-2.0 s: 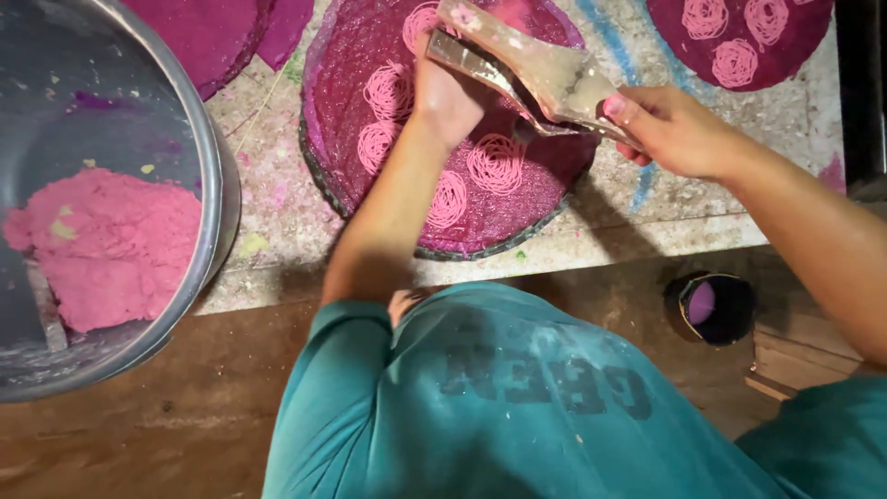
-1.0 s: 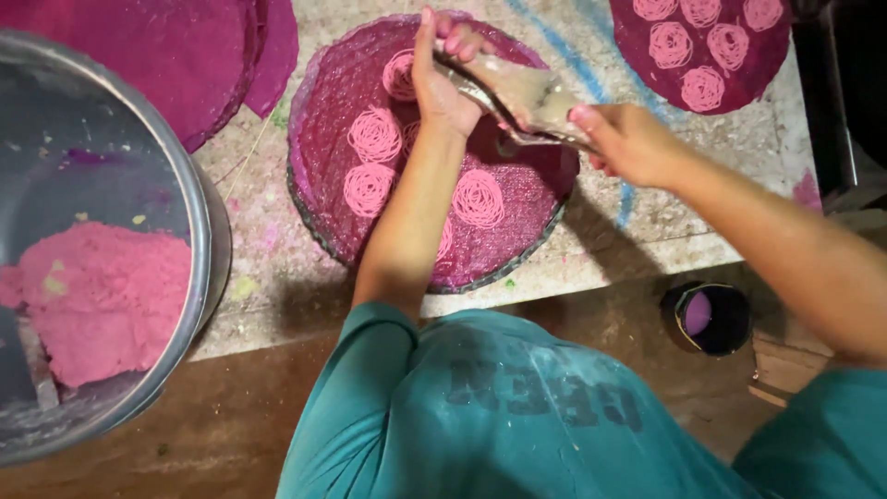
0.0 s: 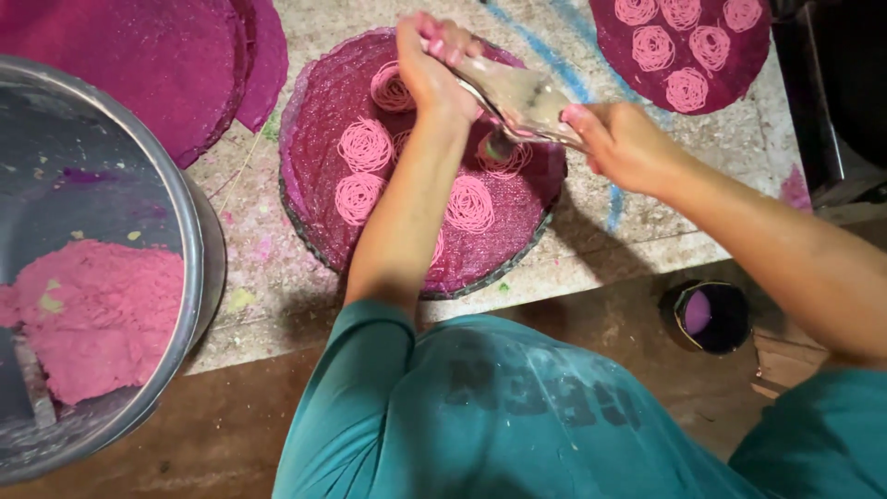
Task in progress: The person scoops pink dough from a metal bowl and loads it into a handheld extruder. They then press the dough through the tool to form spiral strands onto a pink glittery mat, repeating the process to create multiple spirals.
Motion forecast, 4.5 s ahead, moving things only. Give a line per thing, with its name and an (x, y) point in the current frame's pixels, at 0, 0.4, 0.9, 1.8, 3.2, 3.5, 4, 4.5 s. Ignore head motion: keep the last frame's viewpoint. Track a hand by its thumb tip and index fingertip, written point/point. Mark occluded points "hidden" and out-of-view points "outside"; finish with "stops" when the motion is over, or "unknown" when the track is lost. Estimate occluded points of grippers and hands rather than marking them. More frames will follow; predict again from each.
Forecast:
wooden handheld dough extruder: (516, 100) (535, 86) (569, 73) stops
round pink glittery mat: (423, 164) (423, 164) (423, 164) (423, 164) (430, 177) (422, 179) (528, 181) (797, 145)
left hand: (421, 16)/(429, 40) (436, 31)/(470, 35) (479, 111)/(487, 104) (428, 241)/(426, 204) (312, 217)/(309, 203) (318, 201)/(304, 194) (398, 146)/(389, 141) (697, 76)/(688, 65)
right hand: (570, 108)/(579, 144) (601, 104)/(606, 139) (617, 105)/(606, 135) (642, 121)/(657, 106) (535, 141)/(544, 130) (534, 136)/(543, 135) (659, 121)/(660, 124) outside

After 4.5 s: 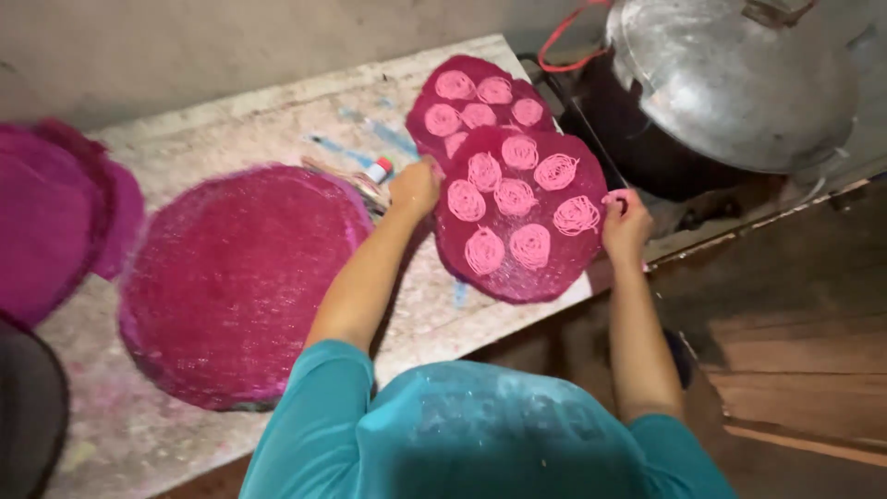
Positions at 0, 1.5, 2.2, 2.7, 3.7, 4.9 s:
wooden handheld dough extruder: (360, 180) outside outside outside outside outside
round pink glittery mat: (520, 212) (364, 216) stops
left hand: (437, 171)/(430, 164) outside outside outside outside outside
right hand: (612, 199)/(610, 194) outside outside outside outside outside

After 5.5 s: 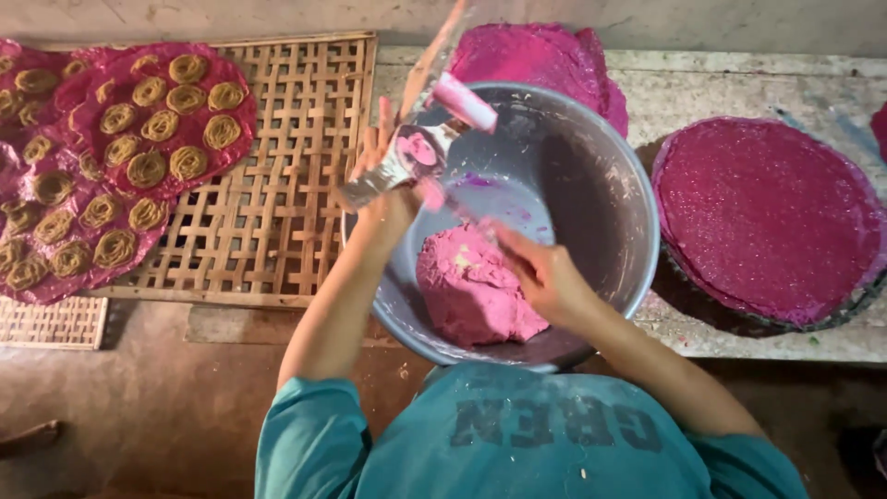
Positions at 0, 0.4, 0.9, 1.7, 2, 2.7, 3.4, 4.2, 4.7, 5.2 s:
wooden handheld dough extruder: (420, 139) (437, 145) (447, 172) (504, 203) (728, 235) (859, 205) (795, 218) (814, 200) (814, 191) (791, 191)
flat metal dough knife: (474, 222) (483, 210) (525, 197) (448, 273) stops
left hand: (434, 153)/(404, 102) (435, 158)/(407, 97) (455, 194)/(433, 123) (483, 239)/(497, 223) (659, 286)/(677, 252) (789, 237)/(809, 208) (698, 139)/(735, 150) (709, 124)/(747, 135) (718, 116)/(761, 123) (695, 200)/(706, 206)
right hand: (513, 258)/(500, 223) (499, 232)/(490, 194) (566, 218)/(548, 199) (608, 216)/(586, 155) outside/(879, 118) outside/(869, 250) (858, 250)/(838, 297) (883, 228)/(870, 268) (885, 220)/(876, 260) (861, 220)/(849, 252)

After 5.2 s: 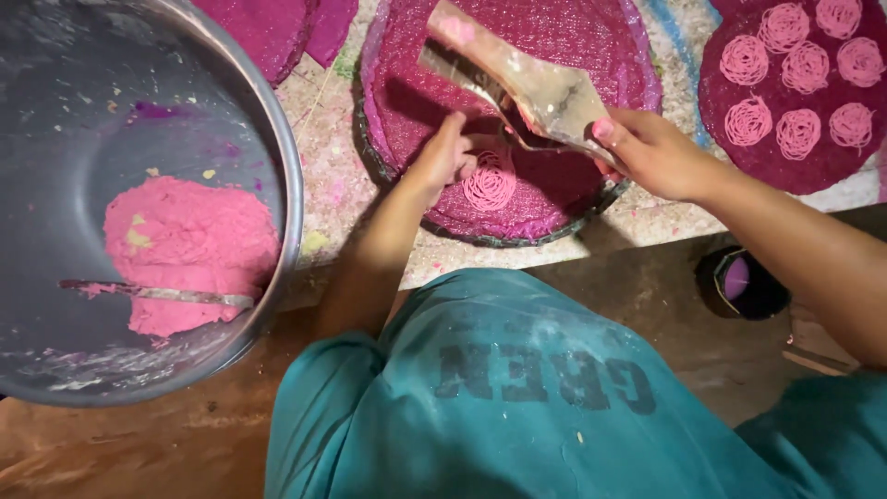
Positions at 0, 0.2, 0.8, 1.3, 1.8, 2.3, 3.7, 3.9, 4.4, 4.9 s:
wooden handheld dough extruder: (534, 94) (554, 81) (461, 103) (461, 100) (462, 103) (480, 70) (443, 279) (408, 386) (163, 438) (69, 345)
left hand: (457, 113)/(480, 113) (442, 147)/(445, 115) (327, 29)/(369, 46) (312, 24)/(356, 41) (315, 27)/(356, 45) (378, 41)/(427, 42) (471, 264)/(467, 222) (421, 346)/(428, 315) (144, 364)/(166, 337) (124, 347)/(154, 326)
right hand: (598, 124)/(600, 157) (608, 113)/(600, 148) (536, 112)/(543, 150) (535, 103)/(549, 147) (535, 103)/(553, 148) (551, 82)/(563, 110) (544, 326)/(550, 267) (500, 412)/(494, 318) outside (56, 352)/outside

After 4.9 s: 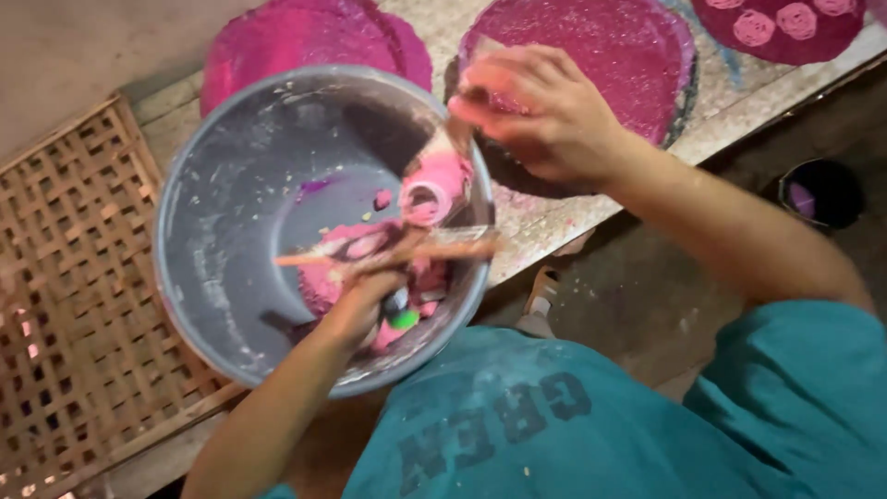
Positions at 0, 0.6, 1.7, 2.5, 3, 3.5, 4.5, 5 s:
wooden handheld dough extruder: (409, 233) (391, 222) (412, 220) (427, 245) (335, 181) (283, 196) (369, 178) (435, 118)
round tray stacked with pink mats: (589, 76) (589, 76) (589, 76) (589, 76) (589, 76) (589, 76) (589, 76) (608, 103)
left hand: (395, 279)/(406, 265) (389, 271)/(402, 262) (433, 265)/(428, 232) (465, 288)/(404, 183) (373, 218)/(373, 203) (315, 224)/(312, 210) (387, 242)/(392, 208) (446, 151)/(447, 143)
right hand: (492, 147)/(467, 118) (460, 194)/(436, 132) (438, 209)/(410, 169) (483, 165)/(467, 142) (523, 122)/(515, 98) (390, 271)/(384, 268) (696, 169)/(683, 161) (684, 131)/(662, 122)

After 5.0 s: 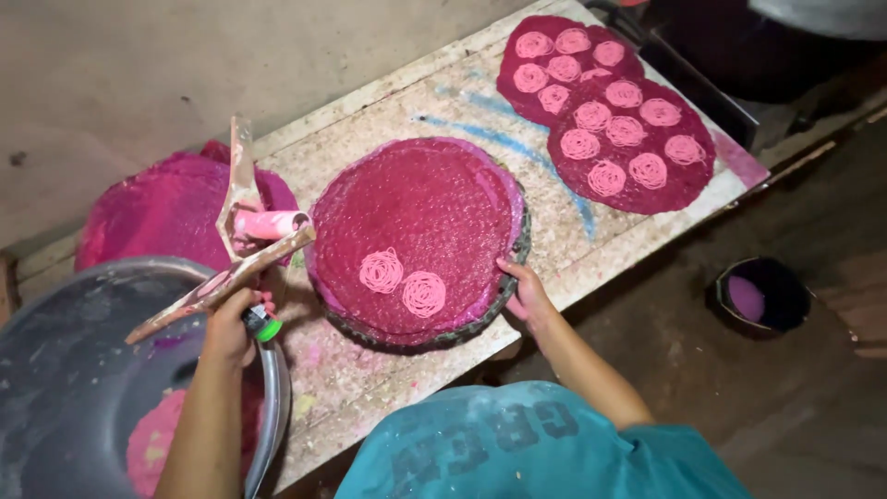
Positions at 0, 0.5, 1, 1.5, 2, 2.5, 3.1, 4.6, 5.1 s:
wooden handheld dough extruder: (243, 263) (294, 232) (122, 289) (74, 315) (129, 304) (110, 314) (156, 341) (182, 345) (184, 341)
round tray stacked with pink mats: (416, 243) (431, 215) (403, 230) stops
flat metal dough knife: outside outside outside outside (8, 388) (43, 415) outside outside outside
left hand: (255, 294)/(261, 284) (305, 262)/(310, 253) (154, 320)/(157, 301) (119, 317)/(105, 307) (159, 306)/(140, 294) (144, 307)/(99, 283) (170, 364)/(154, 330) (201, 373)/(186, 332) (200, 360)/(162, 308)
right hand: (501, 262)/(488, 250) (517, 247)/(506, 236) (544, 237)/(549, 224) (233, 390)/(219, 382) (229, 338)/(236, 330) (231, 371)/(241, 371) (251, 360)/(251, 350) (164, 411)/(161, 390) (162, 400)/(161, 382)

